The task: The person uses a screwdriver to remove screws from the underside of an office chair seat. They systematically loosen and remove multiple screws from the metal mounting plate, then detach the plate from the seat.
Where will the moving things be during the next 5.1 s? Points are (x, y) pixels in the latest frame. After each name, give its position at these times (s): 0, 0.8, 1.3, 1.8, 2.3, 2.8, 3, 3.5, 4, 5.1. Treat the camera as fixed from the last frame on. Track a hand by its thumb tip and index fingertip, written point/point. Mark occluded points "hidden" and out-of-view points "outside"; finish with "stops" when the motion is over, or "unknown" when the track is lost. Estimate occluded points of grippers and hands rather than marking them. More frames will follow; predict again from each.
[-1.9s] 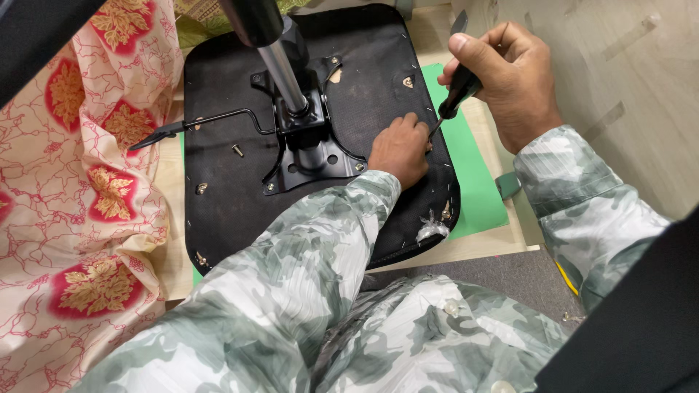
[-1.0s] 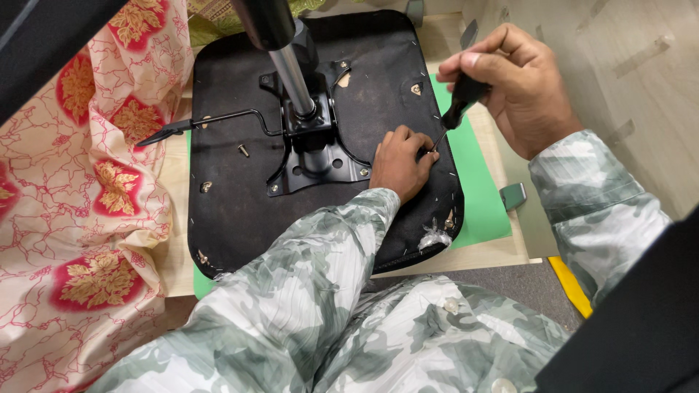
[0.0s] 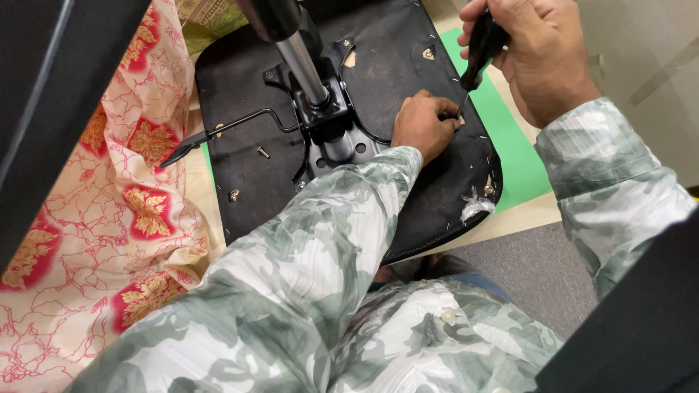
black-handled screwdriver: (475, 69) (486, 43) (510, 52) (515, 55) (480, 55) (489, 53) (495, 48) (496, 48) (487, 57) (475, 62)
small silver screw: (459, 120) (461, 114) (465, 112) (468, 110) (469, 110) (466, 110) (465, 109) (457, 111) (460, 110) (463, 114)
right hand: outside/(474, 15) outside outside outside/(503, 4) (477, 0)/(455, 23) outside/(496, 1) outside outside outside/(493, 0) (474, 4)/(472, 3)

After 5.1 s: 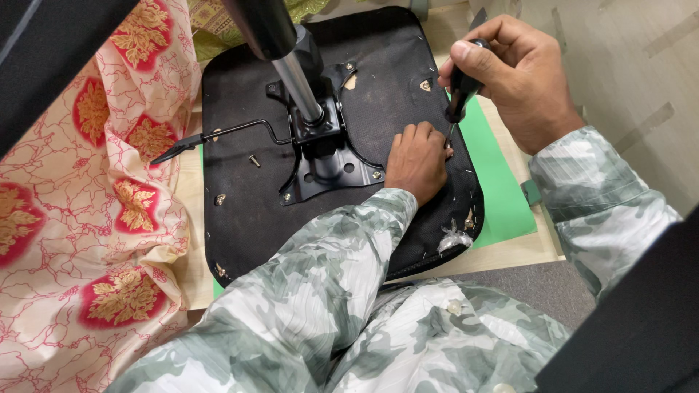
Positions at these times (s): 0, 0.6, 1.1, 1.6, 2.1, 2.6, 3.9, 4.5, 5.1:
black-handled screwdriver: (458, 102) (461, 103) (471, 98) (466, 110) (477, 105) (483, 107) (472, 105) (465, 103) (468, 108)
left hand: (452, 151)/(442, 146) (448, 150)/(442, 145) (446, 159)/(444, 140) (442, 162)/(432, 159) (449, 167)/(422, 170) (426, 149)/(416, 158) (434, 148)/(418, 177) (436, 154)/(421, 176) (436, 155)/(420, 180)
right hand: (460, 51)/(459, 49) (459, 57)/(472, 60) (493, 25)/(468, 50) (460, 63)/(468, 71) (486, 50)/(481, 71) (507, 43)/(491, 43) (489, 37)/(463, 45) (483, 39)/(464, 59) (482, 37)/(465, 63)

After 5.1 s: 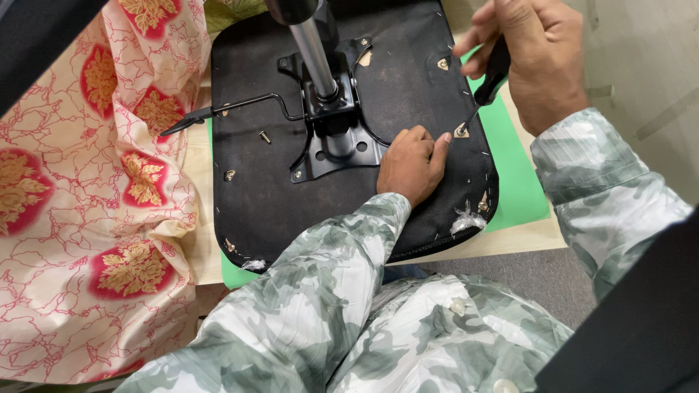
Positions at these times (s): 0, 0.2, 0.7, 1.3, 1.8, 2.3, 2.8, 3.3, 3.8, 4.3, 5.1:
black-handled screwdriver: (489, 85) (494, 75) (492, 81) (503, 76) (497, 89) (502, 86) (484, 87) (499, 92) (503, 76) (503, 88) (471, 79)
right hand: (509, 7)/(489, 36) outside/(501, 26) (509, 19)/(517, 35) outside/(525, 33) (498, 30)/(508, 46) (546, 2)/(508, 50) (490, 30)/(484, 41) (513, 43)/(486, 52) (553, 1)/(515, 16) (515, 32)/(513, 52) (488, 18)/(458, 35)

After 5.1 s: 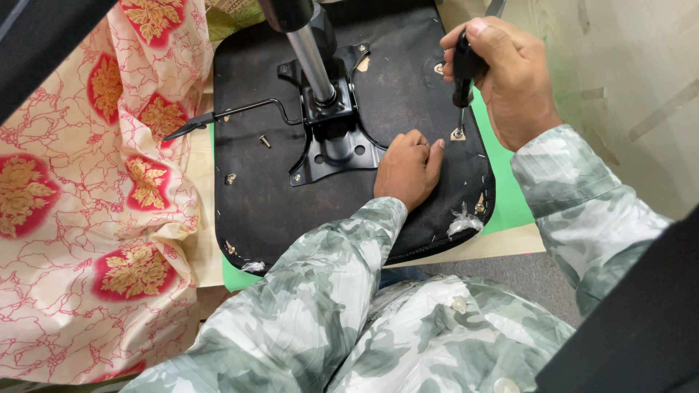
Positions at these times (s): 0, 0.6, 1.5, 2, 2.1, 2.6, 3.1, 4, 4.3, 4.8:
black-handled screwdriver: (463, 85) (490, 88) (477, 89) (475, 88) (472, 84) (479, 84) (494, 87) (488, 93) (495, 90) (497, 79)
right hand: (479, 26)/(451, 42) (513, 27)/(482, 21) (489, 24)/(496, 48) outside/(472, 60) (510, 2)/(465, 47) (484, 21)/(492, 39) outside/(483, 36) (501, 37)/(504, 48) (524, 31)/(491, 47) outside/(514, 21)

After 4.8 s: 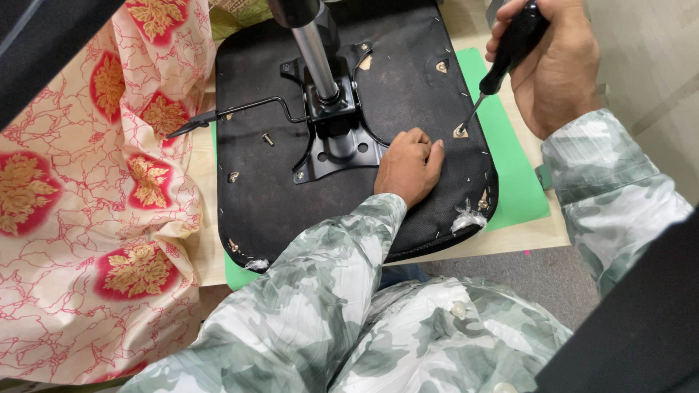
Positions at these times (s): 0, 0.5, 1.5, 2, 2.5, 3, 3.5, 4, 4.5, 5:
black-handled screwdriver: (497, 72) (487, 78) (467, 81) (481, 78) (483, 84) (494, 71) (486, 79) (493, 68) (472, 83) (489, 86)
small silver screw: (461, 130) (461, 127) (459, 128) (461, 129) (462, 127) (461, 123) (452, 118) (449, 115) (449, 118) (449, 122)
right hand: outside/(513, 14) (496, 14)/(491, 22) (475, 21)/(459, 45) outside/(475, 42) (480, 25)/(493, 41) outside/(501, 31) (500, 32)/(500, 37) outside/(509, 29) (462, 45)/(479, 51) (512, 2)/(501, 51)

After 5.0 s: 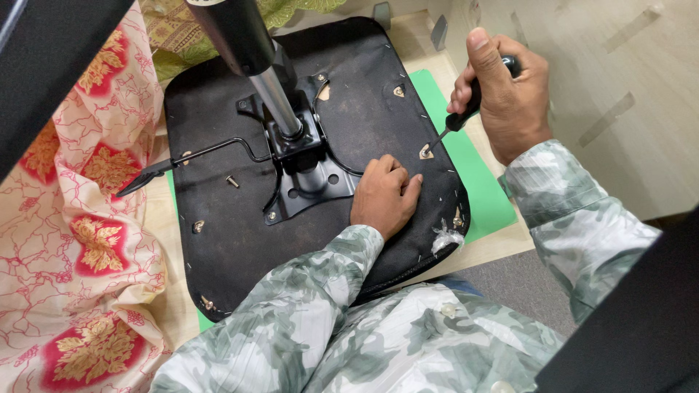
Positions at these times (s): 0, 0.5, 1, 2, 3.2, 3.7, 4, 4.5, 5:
black-handled screwdriver: (463, 114) (458, 110) (453, 120) (469, 114) (487, 106) (475, 114) (478, 110) (455, 111) (450, 104)
small silver screw: (427, 151) (438, 150) (456, 149) (429, 156) (441, 149) stops
left hand: (421, 178)/(407, 187) (421, 174)/(409, 184) (455, 194)/(429, 150) (439, 174)/(428, 150) (440, 158)/(431, 153) (442, 157)/(430, 153) (442, 159)/(433, 153) (438, 157)/(433, 151) (437, 156)/(433, 151)
right hand: (477, 34)/(470, 78) (470, 65)/(458, 83) (421, 77)/(418, 108) (490, 62)/(469, 68) (518, 33)/(507, 77) (497, 47)/(488, 89) (497, 42)/(486, 84) (457, 57)/(447, 81) (465, 18)/(445, 68)

